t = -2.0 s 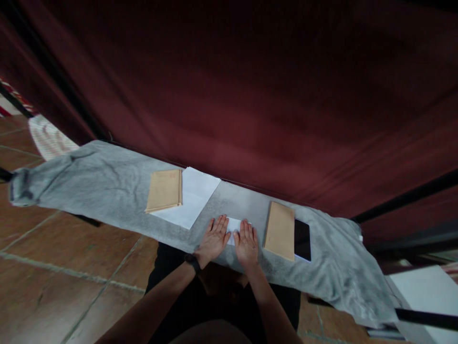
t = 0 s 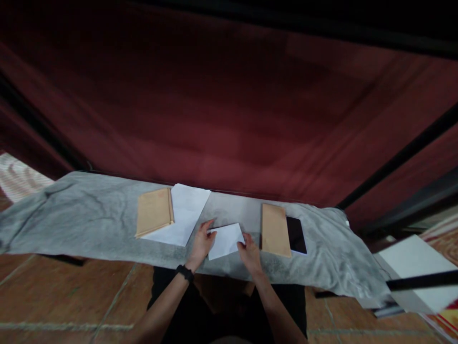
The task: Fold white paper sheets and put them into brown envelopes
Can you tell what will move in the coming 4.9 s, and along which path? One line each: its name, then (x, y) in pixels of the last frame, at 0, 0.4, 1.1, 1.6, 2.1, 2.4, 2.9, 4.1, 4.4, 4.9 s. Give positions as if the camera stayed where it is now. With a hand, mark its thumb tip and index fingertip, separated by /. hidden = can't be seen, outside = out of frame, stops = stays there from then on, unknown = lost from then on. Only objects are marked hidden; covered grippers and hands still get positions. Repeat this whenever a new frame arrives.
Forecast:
left hand: (213, 232)/(214, 220) (218, 235)/(224, 226) (228, 259)/(227, 241) (224, 266)/(218, 241) (225, 253)/(221, 236) (230, 250)/(226, 234) (222, 252)/(216, 234) (216, 253)/(213, 235) (213, 252)/(212, 234) (226, 260)/(227, 243)
right hand: (241, 243)/(241, 233) (240, 246)/(241, 238) (230, 245)/(232, 232) (233, 247)/(238, 232) (233, 247)/(238, 232) (234, 247)/(238, 231) (227, 244)/(230, 230) (229, 248)/(233, 233) (233, 250)/(239, 235) (230, 252)/(229, 239)

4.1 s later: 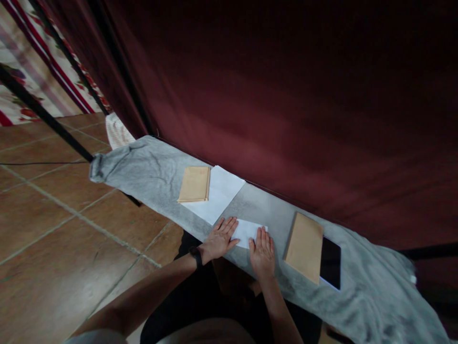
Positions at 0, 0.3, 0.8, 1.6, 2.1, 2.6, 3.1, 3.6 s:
left hand: (239, 242)/(240, 224) (236, 239)/(239, 223) (247, 253)/(251, 237) (255, 243)/(255, 228) (249, 244)/(249, 226) (248, 243)/(249, 226) (244, 241)/(243, 223) (236, 237)/(237, 222)
right hand: (252, 242)/(259, 229) (256, 246)/(264, 234) (252, 246)/(254, 233) (257, 253)/(263, 239) (254, 245)/(257, 232) (249, 239)/(253, 226) (253, 240)/(260, 227) (257, 244)/(266, 233)

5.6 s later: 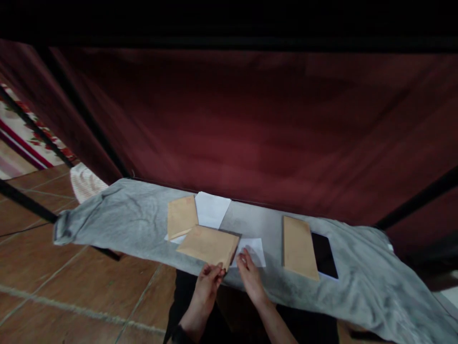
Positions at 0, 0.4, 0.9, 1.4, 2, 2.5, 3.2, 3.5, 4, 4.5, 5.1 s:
folded white paper sheet: (251, 251) (251, 251) (251, 251) (251, 251) (251, 251) (251, 251) (249, 252) (249, 253) (258, 239) (255, 264) (256, 262)
brown envelope: (208, 246) (221, 251) (232, 257) (242, 268) (238, 279) (242, 288) (210, 263) (205, 267) (207, 266) (209, 269) (226, 268)
left hand: (224, 267)/(215, 271) (236, 274)/(228, 275) (244, 284)/(243, 253) (246, 282)/(257, 254) (247, 292)/(262, 273) (228, 297)/(242, 269) (207, 277)/(211, 248) (202, 282)/(205, 252) (202, 283)/(205, 252) (207, 284)/(211, 252) (222, 283)/(230, 250)
right hand: (240, 259)/(239, 251) (244, 261)/(239, 260) (257, 265)/(250, 262) (269, 267)/(267, 264) (262, 296)/(255, 295) (267, 300)/(265, 295) unknown

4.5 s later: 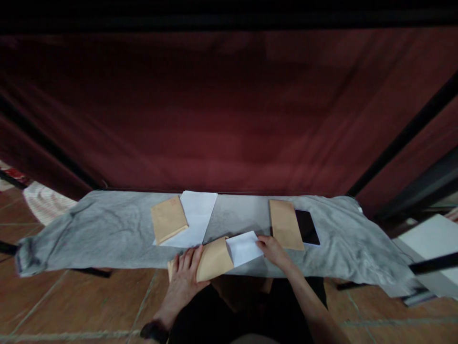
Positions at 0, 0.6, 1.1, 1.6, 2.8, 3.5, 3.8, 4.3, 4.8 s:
brown envelope: (203, 263) (219, 258) (223, 254) (228, 242) (238, 229) stops
left hand: (203, 277)/(202, 247) (217, 272)/(220, 241) (219, 265)/(225, 239) (218, 255)/(203, 238) (231, 236)/(230, 224) (248, 221)/(248, 211) (247, 233)/(249, 222) (242, 261)/(245, 245) (239, 254)/(244, 247)
right hand: (257, 243)/(258, 250) (245, 252)/(240, 250) (248, 247)/(245, 250) (248, 242)/(245, 243) (254, 253)/(248, 243) (249, 255)/(244, 244) (249, 256)/(244, 245) (244, 240)/(240, 231) (244, 221)/(244, 212)

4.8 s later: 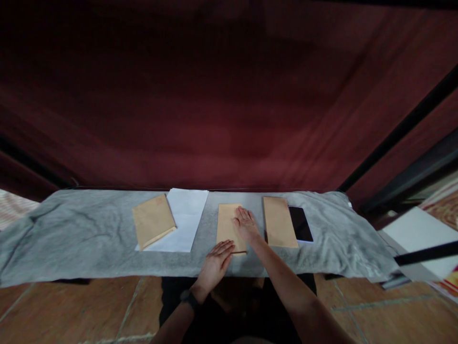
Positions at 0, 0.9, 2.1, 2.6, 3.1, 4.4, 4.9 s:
left hand: (231, 257)/(237, 249) (226, 260)/(235, 250) (238, 234)/(238, 222) (224, 253)/(219, 239) unknown
right hand: (236, 220)/(237, 211) (241, 272)/(236, 255) (236, 269)/(235, 253) (238, 267)/(237, 253) (238, 256)/(235, 245) (241, 263)/(239, 249) (242, 262)/(239, 248)

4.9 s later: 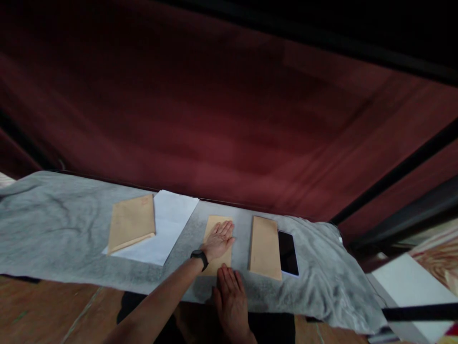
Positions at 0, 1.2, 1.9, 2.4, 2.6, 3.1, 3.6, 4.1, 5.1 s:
brown envelope: (218, 246) (217, 249) (217, 246) (216, 245) (216, 245) (215, 249) (216, 249) (217, 246) (253, 228)
left hand: (233, 239)/(236, 227) (211, 301)/(221, 279) (212, 301)/(220, 278) (211, 302)/(219, 280) (212, 304)/(219, 279) (209, 310)/(216, 280) (206, 312)/(209, 279) (219, 294)/(224, 273) (200, 286)/(213, 279)
right hand: (218, 288)/(218, 271) (228, 291)/(226, 275) (220, 237)/(228, 226) (221, 263)/(226, 247) (219, 283)/(221, 263) (216, 303)/(224, 277) (218, 307)/(226, 280) (227, 301)/(226, 277) (268, 258)/(261, 253)

